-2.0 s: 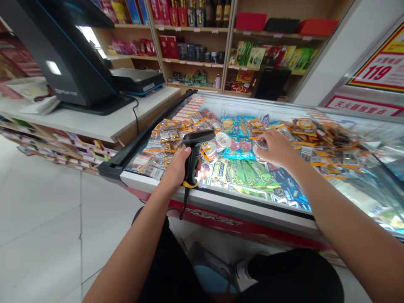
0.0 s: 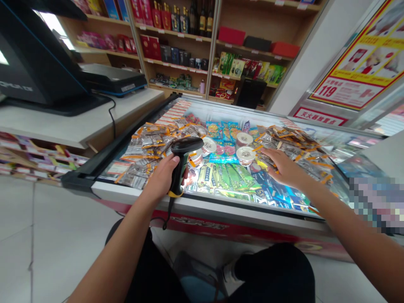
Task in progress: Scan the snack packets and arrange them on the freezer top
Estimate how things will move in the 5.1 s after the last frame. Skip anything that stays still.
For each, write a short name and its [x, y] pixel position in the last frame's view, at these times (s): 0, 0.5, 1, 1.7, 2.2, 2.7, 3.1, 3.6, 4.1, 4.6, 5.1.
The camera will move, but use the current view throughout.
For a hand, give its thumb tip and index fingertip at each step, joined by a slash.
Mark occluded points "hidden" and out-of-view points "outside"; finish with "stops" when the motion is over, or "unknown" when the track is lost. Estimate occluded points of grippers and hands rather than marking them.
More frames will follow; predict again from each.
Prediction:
black and yellow barcode scanner: [182, 158] [179, 156] [180, 157] [191, 162] [192, 163] [184, 160] [171, 153] [169, 153] [184, 161] [197, 167] [191, 162]
orange-edged snack packet: hidden hidden [214, 150] [214, 160] [214, 161] [258, 171] hidden hidden hidden hidden hidden
orange-edged snack packet: hidden hidden hidden hidden hidden hidden hidden [192, 175] [225, 173] [222, 172] [227, 169]
left hand: [179, 157]/[183, 167] [176, 156]/[180, 165] [177, 156]/[182, 164] [189, 157]/[194, 173] [189, 157]/[193, 174] [183, 159]/[187, 167] [163, 151]/[180, 158] [160, 153]/[180, 156] [178, 158]/[190, 166] [196, 158]/[194, 181] [187, 157]/[193, 175]
right hand: [268, 167]/[260, 151] [211, 137]/[207, 128] [213, 154]/[209, 149] [211, 172]/[206, 161] [211, 172]/[206, 160] [253, 178]/[256, 174] [213, 181]/[207, 165] [201, 184]/[199, 169] [216, 179]/[224, 166] [214, 179]/[223, 172] [221, 175]/[225, 163]

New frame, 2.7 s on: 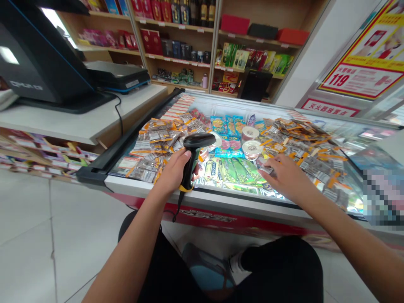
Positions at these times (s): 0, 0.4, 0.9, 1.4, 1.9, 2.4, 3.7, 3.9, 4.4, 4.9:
black and yellow barcode scanner: [193, 153] [180, 146] [178, 146] [192, 154] [206, 160] [200, 155] [193, 157] [196, 159] [198, 159] [189, 154]
orange-edged snack packet: hidden hidden [200, 168] [233, 166] [230, 165] [235, 162] [268, 166] [268, 166] [268, 166] hidden
orange-edged snack packet: hidden hidden hidden hidden hidden hidden [227, 154] [227, 154] [227, 154] [250, 161]
left hand: [192, 151]/[196, 160] [173, 144]/[189, 151] [170, 146]/[189, 149] [187, 150]/[199, 159] [204, 151]/[203, 174] [196, 150]/[201, 168] [189, 150]/[201, 162] [193, 150]/[201, 164] [194, 150]/[203, 168] [183, 146]/[194, 166]
right hand: [261, 171]/[264, 167] [222, 173]/[216, 158] [209, 177]/[207, 163] [224, 172]/[231, 159] [222, 172]/[231, 165] [229, 169]/[232, 156] [227, 175]/[231, 160] [226, 178]/[230, 162] [226, 177]/[230, 161] [247, 165]/[254, 161]

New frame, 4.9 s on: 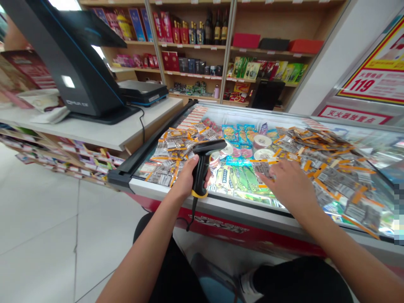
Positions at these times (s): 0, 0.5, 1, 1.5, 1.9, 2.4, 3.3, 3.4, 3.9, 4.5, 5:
black and yellow barcode scanner: [203, 161] [194, 155] [195, 155] [204, 164] [206, 166] [206, 167] [204, 159] [202, 161] [189, 159] [189, 157] [201, 164]
orange-edged snack packet: [263, 170] [270, 169] [274, 172] [279, 175] [279, 175] [279, 175] [279, 175] [279, 175] hidden hidden hidden
orange-edged snack packet: hidden hidden [217, 149] [229, 164] [229, 164] [229, 164] [232, 164] [246, 167] hidden hidden hidden
left hand: [199, 153]/[208, 172] [188, 150]/[205, 156] [189, 151]/[205, 160] [201, 157]/[209, 174] [205, 157]/[213, 172] [206, 157]/[209, 177] [203, 151]/[209, 170] [200, 153]/[207, 171] [184, 156]/[198, 165] [184, 156]/[193, 164] [196, 158]/[207, 177]
right hand: [259, 173]/[266, 170] [264, 169]/[260, 158] [215, 151]/[215, 141] [227, 185]/[228, 172] [227, 185]/[228, 172] [228, 184]/[228, 172] [232, 181]/[233, 172] [239, 177]/[243, 175] [264, 174]/[263, 172] unknown

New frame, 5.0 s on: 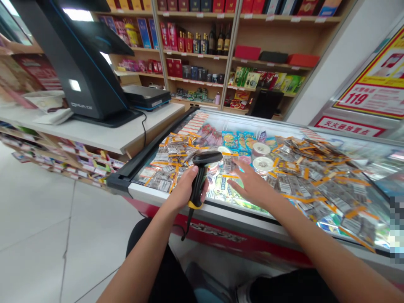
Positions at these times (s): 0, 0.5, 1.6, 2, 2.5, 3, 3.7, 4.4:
black and yellow barcode scanner: [201, 172] [203, 172] [228, 164] [212, 149] [194, 142] [192, 142] [224, 166] [212, 152]
orange-edged snack packet: [230, 165] [231, 182] [255, 145] [288, 141] hidden hidden hidden hidden
orange-edged snack packet: hidden hidden hidden hidden hidden [212, 155] [248, 146] hidden
left hand: [197, 166]/[207, 185] [200, 164]/[207, 183] [226, 158]/[229, 172] [209, 144]/[215, 158] [188, 140]/[198, 152] [187, 140]/[198, 151] [225, 161]/[221, 172] [210, 147]/[211, 158]
right hand: [229, 182]/[230, 174] [226, 177]/[232, 171] [249, 151]/[254, 146] [284, 144]/[290, 136] [225, 148]/[224, 148] [211, 159]/[217, 152] [250, 147]/[256, 139] [293, 139]/[305, 131]

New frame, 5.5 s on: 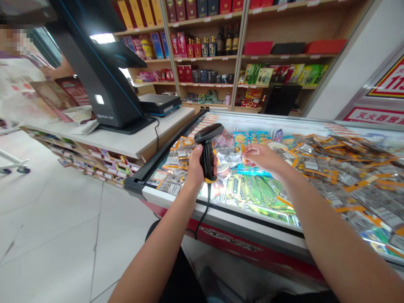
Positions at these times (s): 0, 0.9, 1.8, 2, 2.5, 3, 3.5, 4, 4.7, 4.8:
black and yellow barcode scanner: [208, 148] [237, 172] [191, 145] [191, 144] [198, 145] [217, 154] [214, 153] [217, 152] [151, 155] [149, 155]
orange-edged snack packet: [229, 157] [261, 144] hidden hidden hidden hidden hidden hidden hidden hidden
orange-edged snack packet: hidden hidden [214, 161] [213, 161] [224, 147] [237, 147] [253, 132] hidden hidden hidden
left hand: [202, 143]/[213, 154] [236, 170]/[236, 180] [185, 143]/[198, 148] [186, 142]/[198, 151] [190, 142]/[203, 153] [216, 150]/[221, 158] [213, 148]/[215, 157] [215, 150]/[218, 158] [142, 157]/[162, 153] [139, 156]/[159, 153]
right hand: [239, 155]/[242, 155] [267, 131]/[264, 132] [209, 164]/[215, 161] [208, 164]/[213, 158] [226, 159]/[229, 152] [234, 153]/[237, 149] [259, 141]/[260, 135] [301, 129]/[321, 120] [187, 151]/[200, 154] [187, 151]/[198, 155]

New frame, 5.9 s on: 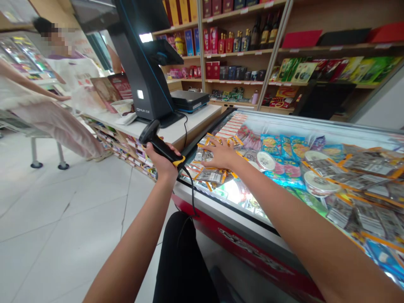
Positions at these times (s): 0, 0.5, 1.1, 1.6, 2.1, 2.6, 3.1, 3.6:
black and yellow barcode scanner: [158, 143] [162, 150] [164, 149] [165, 149] [189, 132] [262, 126] [281, 154] [281, 151]
pile of orange-edged snack packets: [213, 157] [242, 159] [249, 152] stops
orange-edged snack packet: [211, 176] [211, 176] [211, 176] [211, 176] [243, 175] [272, 181] stops
orange-edged snack packet: hidden hidden hidden hidden hidden [298, 161] [336, 150] [324, 152]
left hand: [148, 142]/[165, 142] [154, 149]/[168, 148] [156, 146]/[170, 149] [156, 145]/[171, 150] [181, 128]/[195, 136] [262, 117]/[267, 126] [283, 152]/[283, 157] [283, 148]/[283, 156]
right hand: [201, 163]/[202, 147] [230, 163]/[226, 149] [198, 157]/[201, 144] [217, 194]/[211, 179] [244, 184]/[233, 177] [283, 166]/[292, 150] [331, 146]/[343, 140] [322, 152]/[332, 143]

